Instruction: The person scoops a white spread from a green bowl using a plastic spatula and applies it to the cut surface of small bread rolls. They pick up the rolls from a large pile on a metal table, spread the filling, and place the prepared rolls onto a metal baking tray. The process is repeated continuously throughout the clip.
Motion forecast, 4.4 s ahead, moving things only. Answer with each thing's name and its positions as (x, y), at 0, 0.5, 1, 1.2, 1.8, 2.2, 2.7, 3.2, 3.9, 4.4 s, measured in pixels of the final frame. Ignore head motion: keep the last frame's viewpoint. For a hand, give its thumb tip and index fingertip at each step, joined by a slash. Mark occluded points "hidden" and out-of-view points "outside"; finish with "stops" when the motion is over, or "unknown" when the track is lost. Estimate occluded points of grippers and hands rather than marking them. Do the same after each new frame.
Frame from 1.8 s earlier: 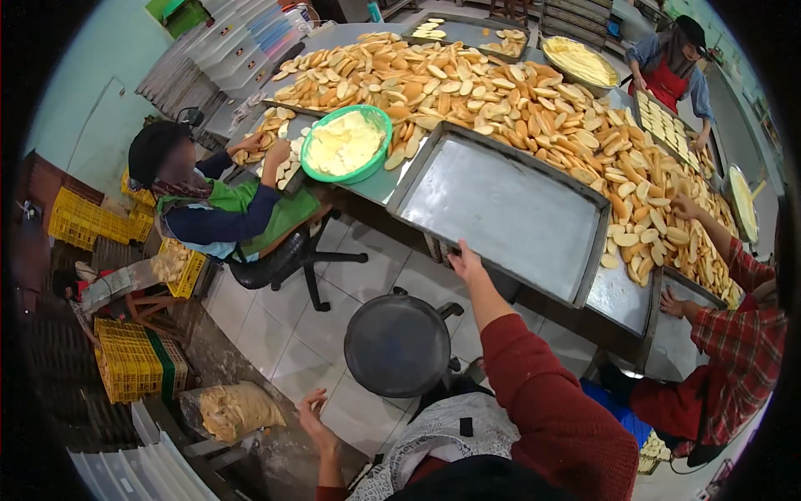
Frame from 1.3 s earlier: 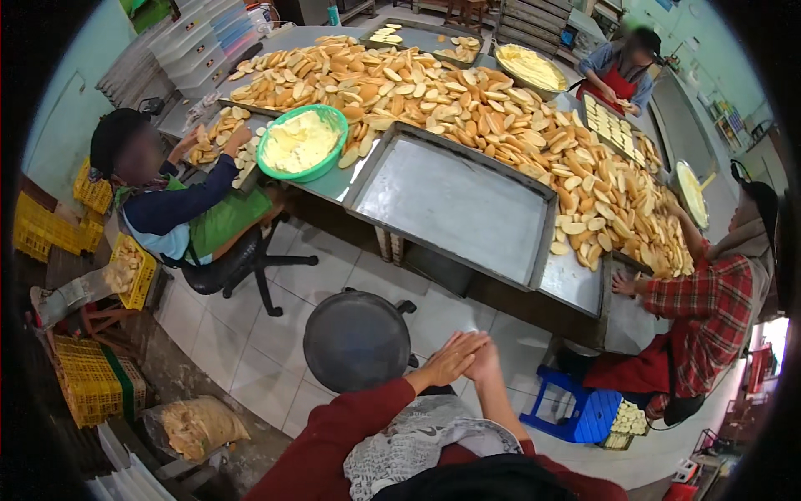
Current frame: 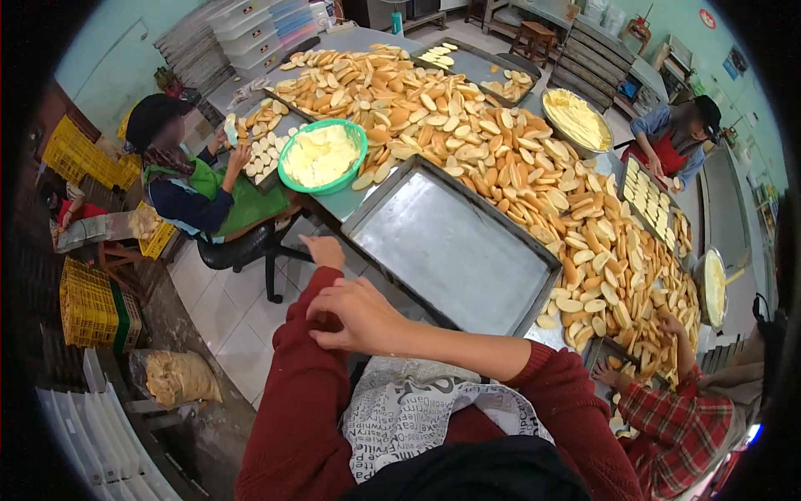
left hand: (338, 253)/(327, 248) (194, 124)/(212, 122) (277, 16)/(288, 12) (406, 85)/(410, 87) (458, 130)/(459, 136) (452, 136)/(450, 140) (431, 152)/(433, 148) (451, 150)/(448, 143) (475, 159)/(474, 154) (483, 160)/(489, 157)
right hand: (317, 337)/(318, 321) (323, 331)/(320, 308) (391, 199)/(385, 168) (458, 171)/(463, 170) (496, 183)/(504, 185) (494, 161)/(501, 155) (511, 181)/(518, 182) (546, 196)/(556, 215) (523, 184)/(537, 199) (495, 163)/(499, 168)

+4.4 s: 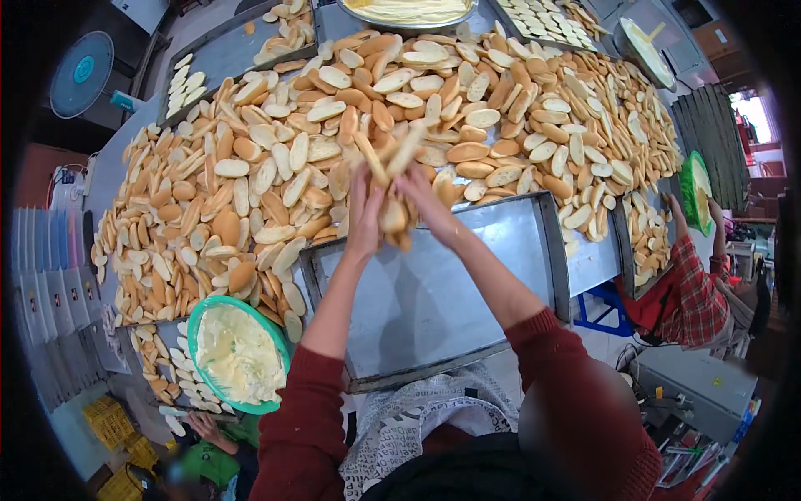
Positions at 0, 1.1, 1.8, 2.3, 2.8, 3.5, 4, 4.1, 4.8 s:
handful of sliced bread rolls: (390, 182) (403, 294) (403, 294) (403, 294) hidden hidden hidden hidden hidden
handful of sliced bread rolls: hidden (372, 148) (372, 148) (394, 167) (396, 318) stops
handful of sliced bread rolls: hidden hidden hidden hidden (374, 207) (369, 243) (376, 265) stops
left hand: (379, 189)/(374, 167) (338, 291)/(342, 279) (324, 134)/(312, 125) (390, 178)/(374, 157) (326, 286)/(334, 271) (360, 256)/(355, 237) (333, 270)/(322, 250) (339, 260)/(328, 238) (360, 309)/(357, 290)
right hand: (399, 181)/(397, 165) (374, 131)/(373, 123) (420, 90)/(424, 80) (398, 155)/(393, 142) (438, 195)/(433, 201) (378, 231)/(370, 227) (419, 227)/(420, 200) (421, 230)/(421, 202) (366, 244)/(365, 227)

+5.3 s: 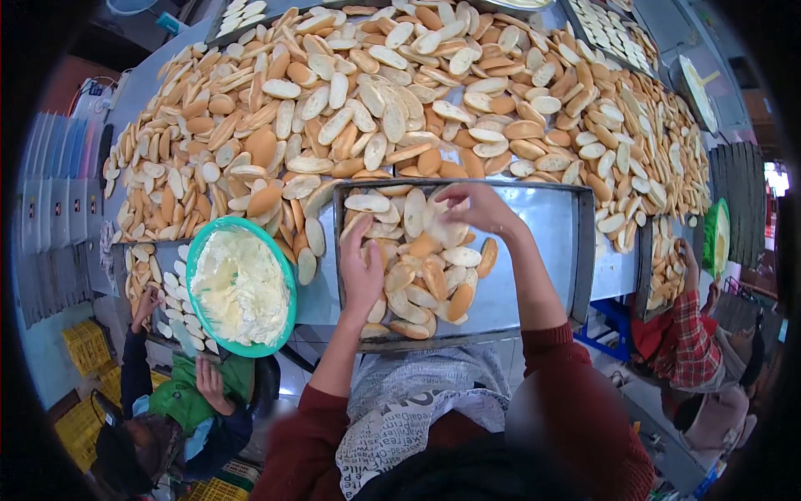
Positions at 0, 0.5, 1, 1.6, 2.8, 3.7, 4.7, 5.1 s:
rectangular metal baking tray: (463, 263) (463, 263) (463, 263) (463, 263) (463, 263) (467, 244) (447, 215) (441, 219)
left hand: (373, 243)/(367, 220) (391, 180)/(387, 154) (325, 380)/(309, 370) (364, 404)/(353, 395) (343, 360)/(339, 359) (349, 333)/(340, 326) (329, 345)/(313, 334) (324, 360)/(308, 355)
right hand: (445, 212)/(444, 195) (404, 196)/(405, 186) (626, 318)/(629, 313) (511, 361)/(511, 361) (505, 349)/(506, 347) (592, 298)/(592, 287) (563, 298)/(577, 283) (460, 244)/(449, 219)

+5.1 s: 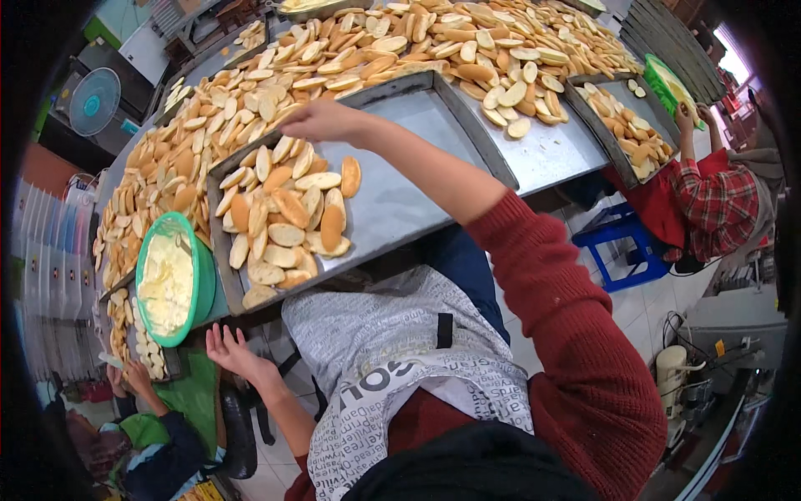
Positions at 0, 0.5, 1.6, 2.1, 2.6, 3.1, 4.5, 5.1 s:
rectangular metal baking tray: (357, 185) (357, 185) (357, 185) (357, 185) (357, 185) (357, 185) (317, 197) (333, 195)
left hand: (222, 330)/(211, 330) (224, 336)/(210, 335) (209, 429)/(204, 431) (253, 389)/(245, 387) (247, 339)/(240, 332) (245, 345)/(239, 337) (230, 310)/(238, 316) (233, 326)/(246, 320)
right hand: (284, 133)/(282, 129) (245, 98)/(243, 103) (252, 409)/(256, 408) (212, 340)/(212, 344) (273, 179)/(269, 161) (294, 193)/(293, 181) (355, 273)/(344, 261) (353, 277)/(353, 266)

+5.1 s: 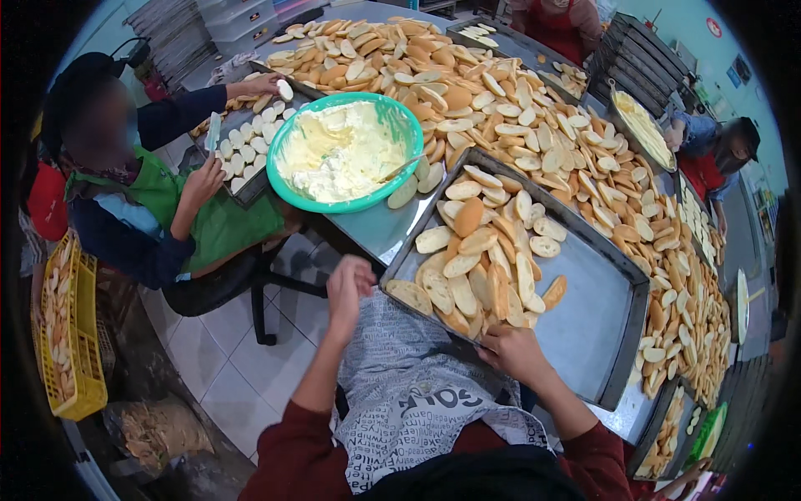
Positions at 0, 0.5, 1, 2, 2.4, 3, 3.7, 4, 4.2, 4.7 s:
rectangular metal baking tray: (519, 276) (523, 277) (539, 274) (509, 259) (510, 263) (510, 263) (510, 263) (510, 263) (510, 263) (510, 273)
left hand: (357, 262)/(366, 267) (458, 161)/(469, 173) (469, 119)/(456, 132) (441, 247)/(441, 213) (356, 289)/(343, 275) (344, 282)/(332, 269) (364, 281)/(366, 275) (371, 293)/(376, 287) (369, 282)/(373, 278) (368, 265)/(369, 277)
right hand: (482, 354)/(491, 348) (485, 362)/(493, 356) (480, 352)/(483, 344) (442, 318)/(445, 306) (483, 356)/(488, 325) (483, 289)/(490, 267) (481, 245)/(496, 206) (545, 322)/(562, 300) (556, 367)/(569, 353) (526, 383)/(525, 372)

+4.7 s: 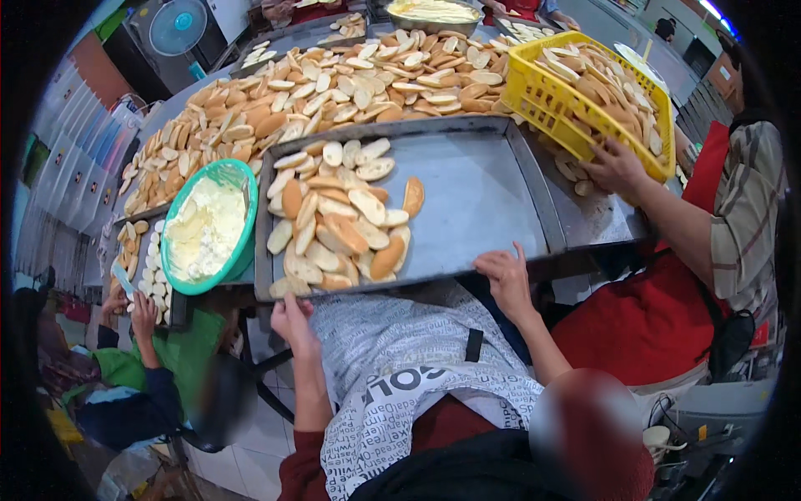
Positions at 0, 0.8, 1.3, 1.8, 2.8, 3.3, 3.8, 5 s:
left hand: (288, 291)/(296, 300) (288, 322)/(304, 320) (292, 312)/(307, 310) (289, 313)/(303, 311) (285, 324)/(299, 321) (286, 325)/(299, 321) (285, 327)/(298, 323) (259, 342)/(267, 336)
right hand: (489, 272)/(479, 264) (488, 272)/(479, 265) (487, 273)/(479, 267) (487, 273)/(478, 268) (482, 276)/(478, 268) (483, 275)/(479, 268) (485, 267)/(483, 254) (518, 86)/(527, 86)

